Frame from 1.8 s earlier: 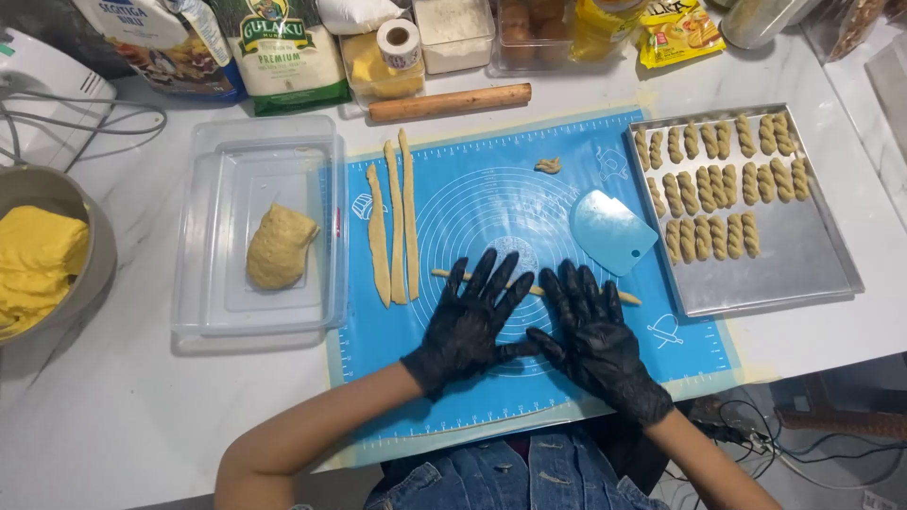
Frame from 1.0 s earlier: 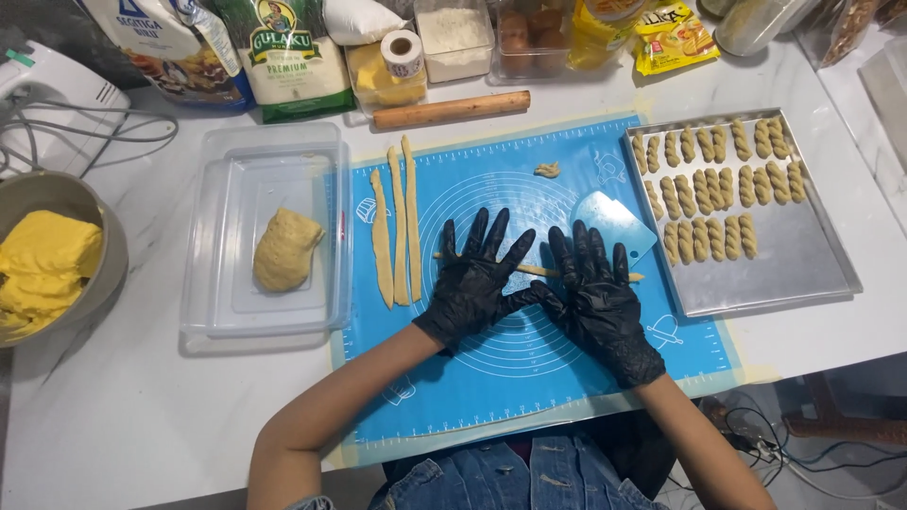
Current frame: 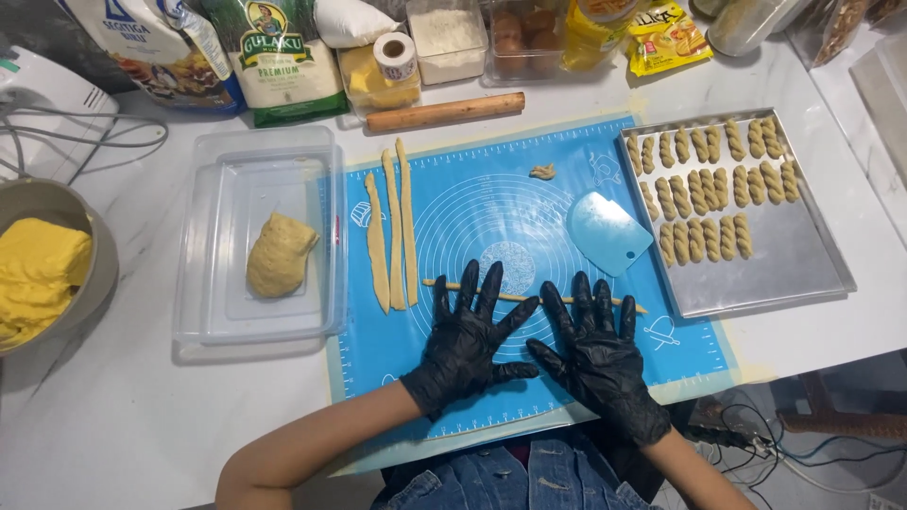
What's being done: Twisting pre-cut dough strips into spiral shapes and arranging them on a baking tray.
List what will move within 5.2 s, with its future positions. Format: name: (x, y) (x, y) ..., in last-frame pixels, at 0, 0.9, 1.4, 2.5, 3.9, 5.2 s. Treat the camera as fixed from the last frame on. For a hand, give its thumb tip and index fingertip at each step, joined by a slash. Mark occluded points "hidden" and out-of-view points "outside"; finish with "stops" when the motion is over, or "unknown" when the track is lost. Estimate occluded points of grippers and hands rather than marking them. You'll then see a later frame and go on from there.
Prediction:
thin dough rope: (534, 299) (544, 280) (551, 278) (540, 274) stops
left hand: (536, 379)/(537, 295) (545, 326)/(537, 249) (565, 345)/(556, 262) (458, 259)/(442, 263) (500, 287)/(504, 233) (479, 268)/(475, 212)
right hand: (533, 348)/(549, 285) (582, 304)/(616, 248) (581, 322)/(621, 265) (649, 298)/(636, 275) (556, 341)/(609, 281) (544, 332)/(600, 277)

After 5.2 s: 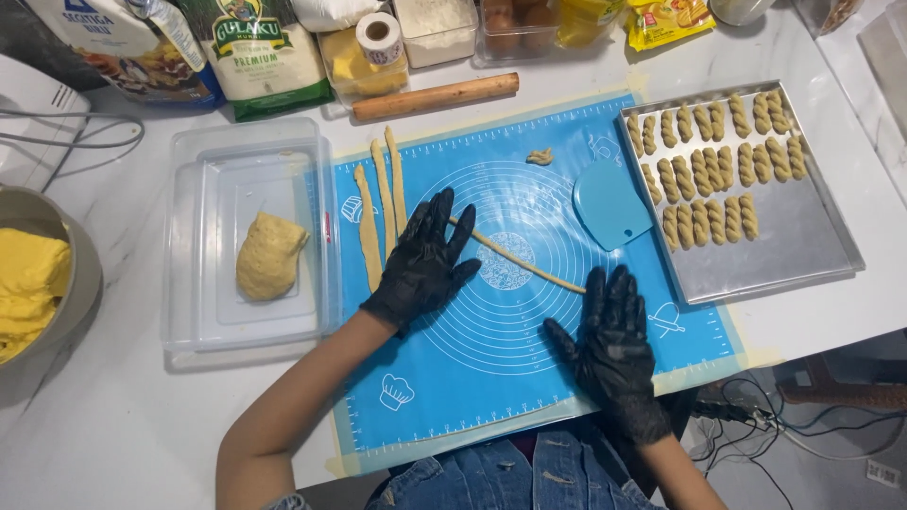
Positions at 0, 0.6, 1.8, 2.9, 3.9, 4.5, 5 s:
left hand: (479, 264)/(473, 206) (511, 256)/(501, 187) (489, 268)/(456, 205) (479, 236)/(456, 178) (501, 249)/(488, 193) (491, 288)/(487, 218) (524, 309)/(531, 234)
right hand: (548, 328)/(604, 271) (561, 296)/(613, 242) (558, 328)/(607, 273) (563, 330)/(615, 275) (559, 320)/(599, 265) (545, 343)/(587, 282) (520, 322)/(552, 262)

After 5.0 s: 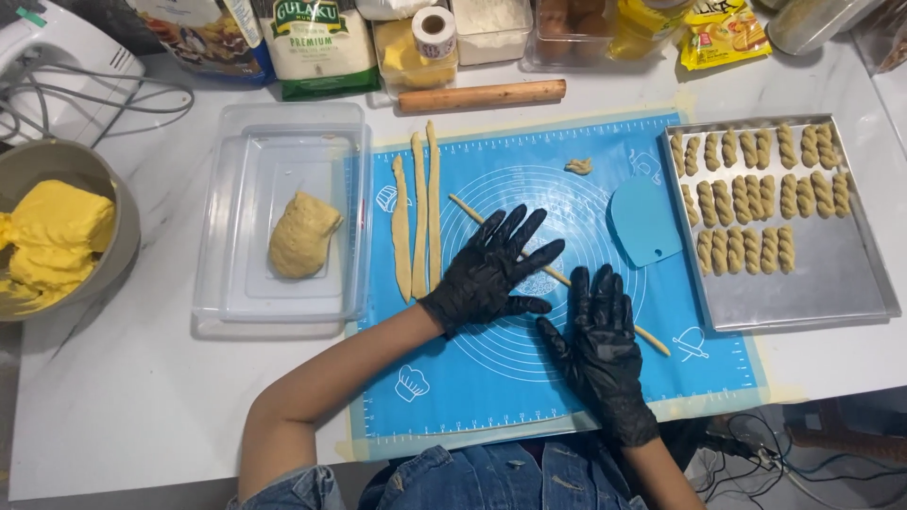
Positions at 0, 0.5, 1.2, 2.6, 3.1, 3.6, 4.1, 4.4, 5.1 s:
thin dough rope: (557, 276) (560, 279) (557, 283) (564, 283) (567, 233) (568, 236) (561, 241) (554, 240) (531, 244)
left hand: (549, 314)/(565, 241) (546, 325)/(568, 252) (485, 275)/(478, 217) (462, 198)/(471, 182) (491, 119)/(493, 113) (480, 138)/(487, 126) (488, 148)/(489, 138) stops
right hand: (543, 327)/(583, 271) (547, 331)/(589, 274) (563, 364)/(614, 307) (667, 353)/(673, 328) (657, 341)/(652, 314) (643, 345)/(659, 308) (582, 392)/(574, 357) (565, 383)/(561, 349) (529, 388)/(517, 358)

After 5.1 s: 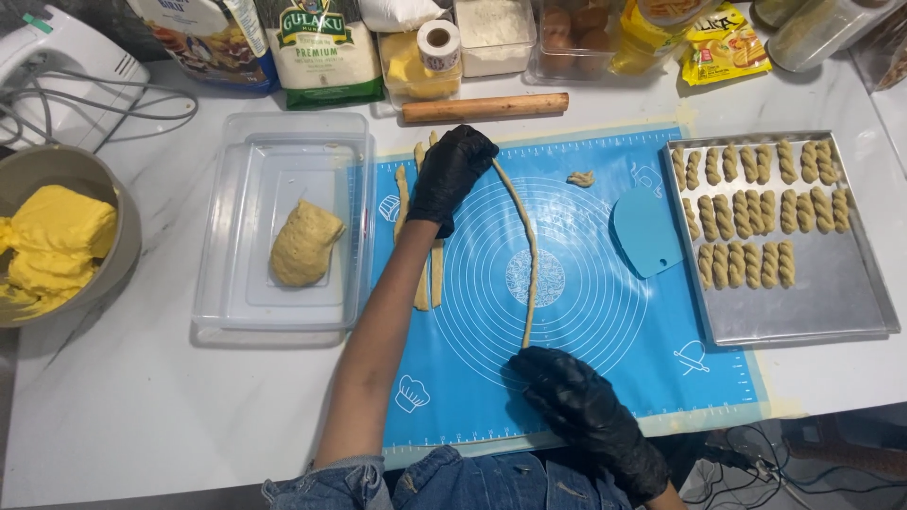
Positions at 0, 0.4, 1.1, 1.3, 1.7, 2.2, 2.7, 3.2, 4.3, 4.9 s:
thin dough rope: (534, 255) (528, 253) (508, 252) (506, 253) (504, 253) (489, 250) (489, 241) (553, 222) (562, 220) (573, 219)
left hand: (491, 156)/(490, 149) (491, 157)/(491, 150) (489, 160)/(492, 150) (488, 159)/(492, 151) (489, 157)/(492, 149) (484, 158)/(491, 148) (487, 164)/(489, 156) (558, 190)/(565, 172) (551, 178)/(544, 168) (541, 200)/(540, 190)
right hand: (531, 400)/(520, 370) (524, 374)/(509, 352) (487, 377)/(469, 351) (480, 369)/(462, 347) (506, 348)/(498, 320) (475, 359)/(442, 332) (450, 352)/(423, 340) (583, 216)/(590, 197) (579, 232)/(572, 215) (593, 229)/(582, 216)

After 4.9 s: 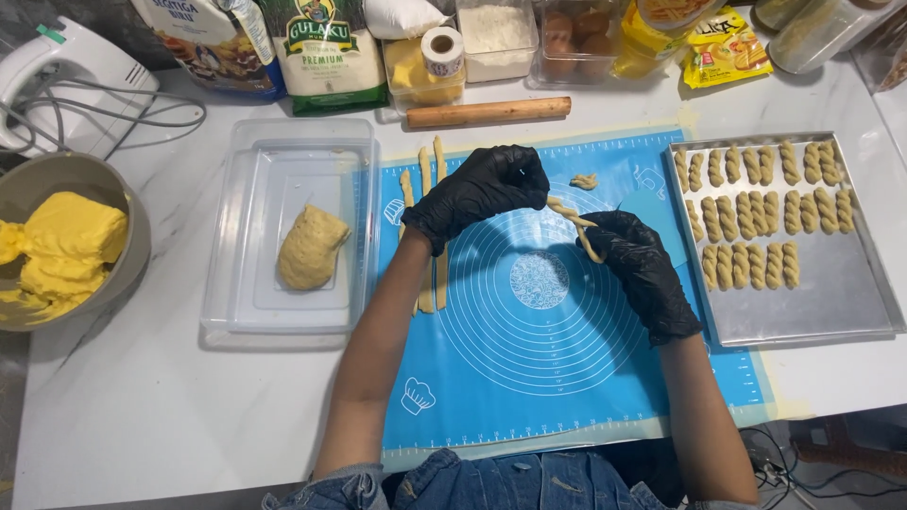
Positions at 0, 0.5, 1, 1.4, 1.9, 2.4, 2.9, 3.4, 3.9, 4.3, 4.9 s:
thin dough rope: (577, 222) (553, 231) (541, 239) (543, 239) (538, 239) (540, 244) (541, 246) (543, 242) (542, 243) stops
left hand: (545, 203)/(544, 193) (512, 206)/(543, 157) (497, 238)/(524, 206) (500, 231)/(503, 206) (496, 236)/(497, 224) (488, 255)/(498, 239) (496, 256)/(506, 238) (487, 235)/(509, 220) (497, 247)/(514, 223) stops
right hand: (597, 232)/(585, 219) (589, 237)/(579, 220) (590, 247)/(586, 230) (595, 255)/(583, 231) (592, 253)/(581, 238) (590, 245)/(582, 233) (591, 248)/(585, 234) (594, 251)/(588, 236) (590, 256)/(582, 239) (595, 250)/(589, 245) (592, 243)/(579, 240)

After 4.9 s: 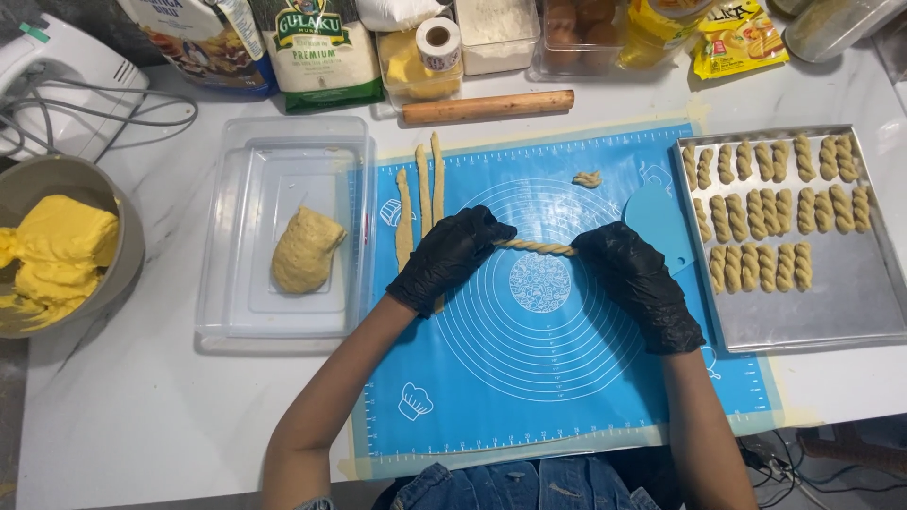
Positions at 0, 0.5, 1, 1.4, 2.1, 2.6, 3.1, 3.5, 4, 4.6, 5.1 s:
blue plastic dough scraper: (658, 221) (658, 221) (658, 221) (658, 221) (658, 221) (658, 221) (658, 221) (650, 224) (638, 232) (626, 242) (633, 266)
left hand: (498, 247)/(514, 231) (489, 249)/(514, 232) (507, 254)/(520, 237) (501, 253)/(518, 238) (513, 257)/(534, 240) (512, 257)/(533, 242) (493, 253)/(505, 235) (493, 253)/(503, 237) (558, 312)/(580, 259) (575, 325)/(586, 254) (485, 253)/(502, 232)
right hand: (594, 249)/(580, 245) (598, 242)/(579, 241) (586, 257)/(579, 242) (587, 261)/(579, 246) (576, 263)/(565, 244) (566, 266)/(550, 244) (645, 234)/(693, 207) (618, 244)/(687, 198) (607, 239)/(662, 201) (608, 234)/(663, 206) (632, 258)/(643, 250)

